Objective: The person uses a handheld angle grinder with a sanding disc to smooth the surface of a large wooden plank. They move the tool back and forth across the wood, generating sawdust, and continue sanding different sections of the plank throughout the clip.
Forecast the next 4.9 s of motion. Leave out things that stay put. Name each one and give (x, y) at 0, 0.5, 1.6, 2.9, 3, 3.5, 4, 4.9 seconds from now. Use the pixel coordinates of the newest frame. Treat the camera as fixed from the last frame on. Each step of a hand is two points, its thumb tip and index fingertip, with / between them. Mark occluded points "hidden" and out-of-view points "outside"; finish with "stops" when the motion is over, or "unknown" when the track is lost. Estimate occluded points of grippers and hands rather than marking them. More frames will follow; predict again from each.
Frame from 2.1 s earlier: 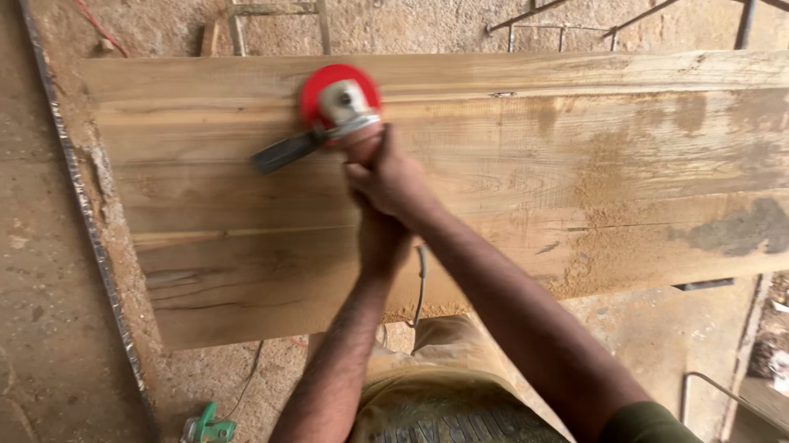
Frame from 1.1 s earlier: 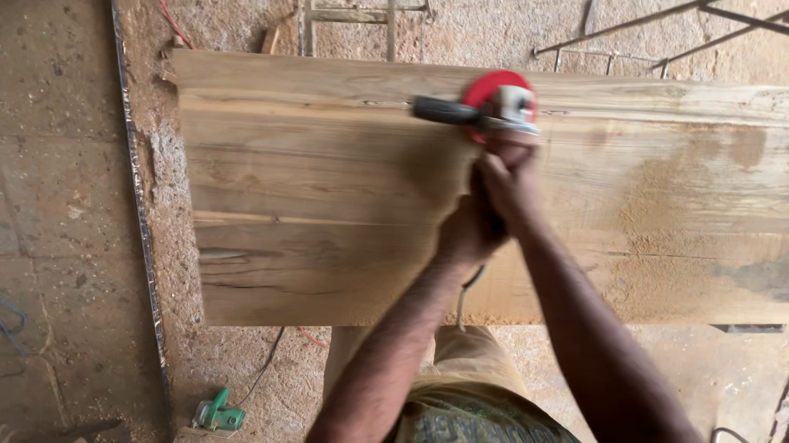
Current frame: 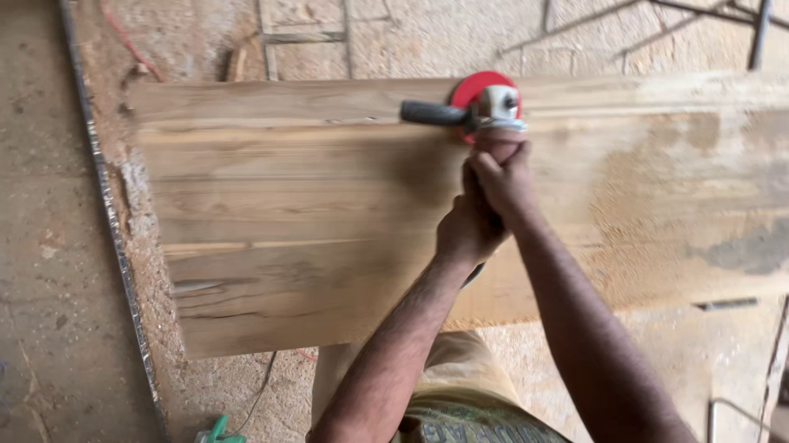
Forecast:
angle grinder with red sanding disc: (497, 117) (573, 126) (387, 147) (288, 200) (336, 186) (572, 190) (426, 184) (488, 154)
left hand: (515, 216)/(467, 161) (555, 210)/(517, 159) (433, 256)/(420, 204) (362, 258)/(319, 233) (395, 255)/(359, 225) (561, 279)/(527, 230) (453, 276)/(442, 244) (517, 243)/(487, 204)
right hand: (477, 156)/(509, 141) (549, 157)/(569, 144) (372, 192)/(412, 164) (299, 248)/(326, 212) (331, 229)/(365, 187) (542, 222)/(557, 194) (416, 230)/(446, 203) (473, 192)/(505, 173)

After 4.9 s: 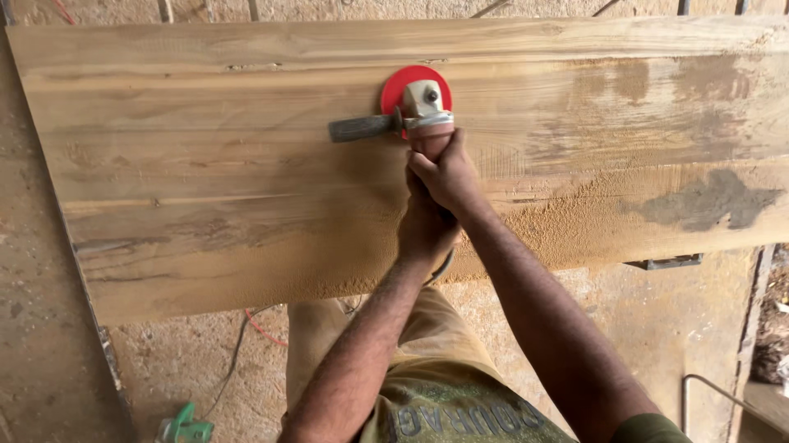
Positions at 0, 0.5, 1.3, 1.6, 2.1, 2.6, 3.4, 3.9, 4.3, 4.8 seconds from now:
angle grinder with red sanding disc: (427, 113) (495, 127) (485, 96) (491, 110) (182, 203) (347, 83) (330, 185) (348, 214) (195, 255) (347, 241)
left hand: (461, 208)/(428, 168) (495, 218)/(460, 176) (494, 181)/(480, 169) (495, 211)/(458, 166) (270, 257)/(211, 243) (393, 190)/(375, 185) (381, 271)/(346, 244) (381, 304)/(345, 270) (267, 311)/(230, 295) (366, 329)/(326, 286)
right hand: (412, 154)/(448, 134) (472, 158)/(511, 139) (465, 135)/(474, 105) (477, 148)/(493, 128) (202, 246)/(236, 200) (330, 136)/(358, 111) (330, 230)/(369, 192) (340, 256)/(373, 226) (199, 306)/(235, 260) (333, 276)/(369, 256)

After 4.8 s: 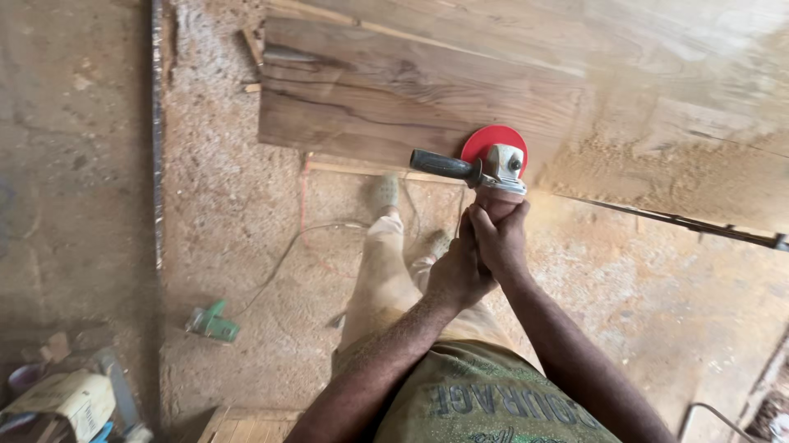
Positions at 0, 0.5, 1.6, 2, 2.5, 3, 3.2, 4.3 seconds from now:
angle grinder with red sanding disc: (502, 175) (315, 148) (586, 185) (382, 163) (532, 152) (635, 183) (579, 175) (581, 183)
left hand: (503, 264)/(465, 215) (377, 219)/(333, 195) (572, 276)/(552, 252) (440, 229)/(392, 205) (539, 250)/(509, 206) (610, 269)/(586, 241) (572, 271)/(548, 239) (600, 272)/(560, 221)
right hand: (476, 207)/(508, 199) (315, 196)/(350, 160) (558, 218)/(580, 189) (384, 207)/(413, 177) (512, 193)/(539, 178) (602, 209)/(634, 199) (554, 207)/(569, 190) (557, 217)/(591, 202)

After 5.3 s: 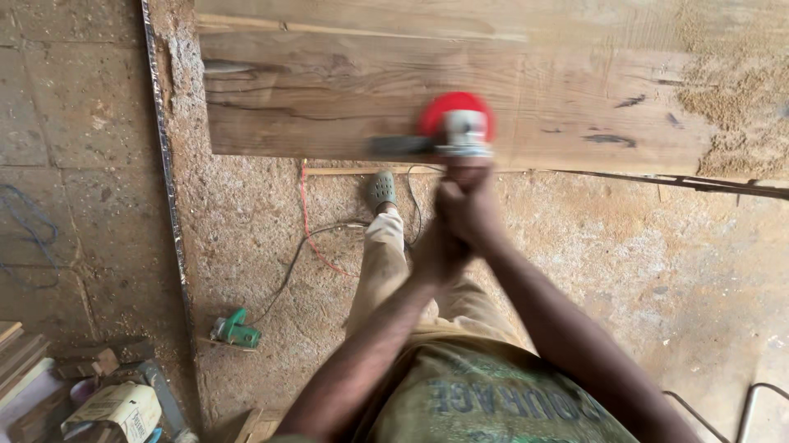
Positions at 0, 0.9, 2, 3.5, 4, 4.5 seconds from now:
angle grinder with red sanding disc: (464, 140) (497, 160) (444, 162) (223, 197) (357, 192) (294, 163)
left hand: (482, 240)/(461, 214) (525, 254)/(488, 212) (479, 252)/(454, 216) (293, 250)/(236, 240) (397, 274)/(350, 237) (361, 234)/(314, 212)
right hand: (446, 184)/(473, 161) (480, 204)/(514, 182) (431, 209)/(464, 183) (241, 242)/(269, 198) (351, 236)/(392, 203) (303, 210)/(333, 172)

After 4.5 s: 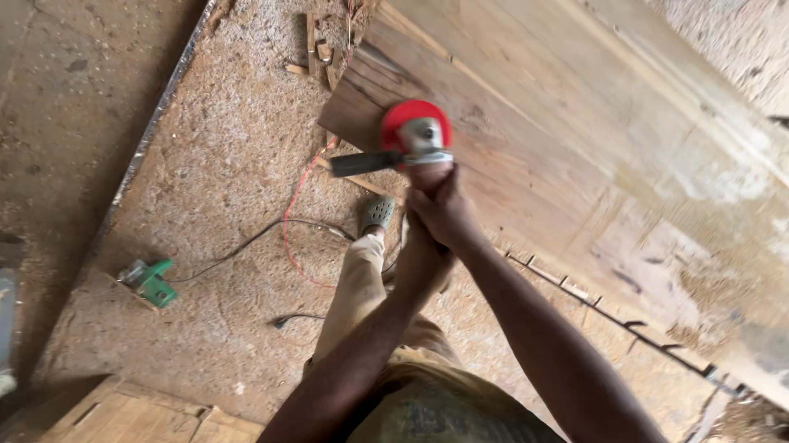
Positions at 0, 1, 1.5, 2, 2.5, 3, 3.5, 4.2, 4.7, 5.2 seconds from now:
angle grinder with red sanding disc: (424, 148) (302, 127) (449, 157) (440, 154) (547, 183) (507, 201) (544, 203) (640, 248) (513, 211) (610, 241)
left hand: (468, 237)/(421, 199) (376, 204)/(331, 186) (467, 248)/(425, 207) (465, 244)/(437, 198) (546, 275)/(514, 234) (504, 286)/(497, 251) (548, 281)/(529, 240) (631, 331)/(597, 271) (526, 286)/(504, 253) (604, 325)/(582, 267)
right hand: (412, 192)/(445, 170) (307, 171)/(337, 133) (431, 200)/(467, 181) (423, 196)/(469, 167) (516, 214)/(545, 210) (494, 241)/(514, 229) (533, 238)/(558, 220) (610, 270)/(629, 271) (506, 255)/(526, 236) (582, 267)/(601, 263)

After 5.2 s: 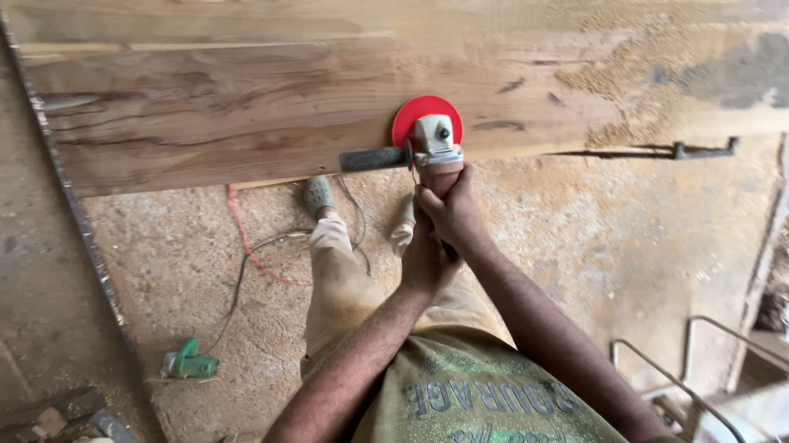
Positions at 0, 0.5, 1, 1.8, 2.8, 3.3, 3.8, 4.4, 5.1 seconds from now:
angle grinder with red sanding disc: (436, 146) (467, 171) (195, 203) (372, 181) (252, 178) (427, 140) (581, 130) (333, 176) (599, 157)
left hand: (469, 239)/(418, 192) (470, 269)/(430, 216) (269, 263)/(224, 248) (420, 264)/(369, 226) (329, 244)/(304, 222) (464, 226)/(436, 193) (583, 217)/(547, 192) (392, 237)/(373, 222) (588, 244)/(554, 200)
right hand: (423, 190)/(455, 170) (445, 204)/(478, 186) (202, 253)/(239, 214) (362, 227)/(397, 192) (261, 230)/(290, 188) (418, 186)/(445, 165) (552, 164)/(587, 148) (340, 220)/(365, 182) (570, 190)/(591, 175)

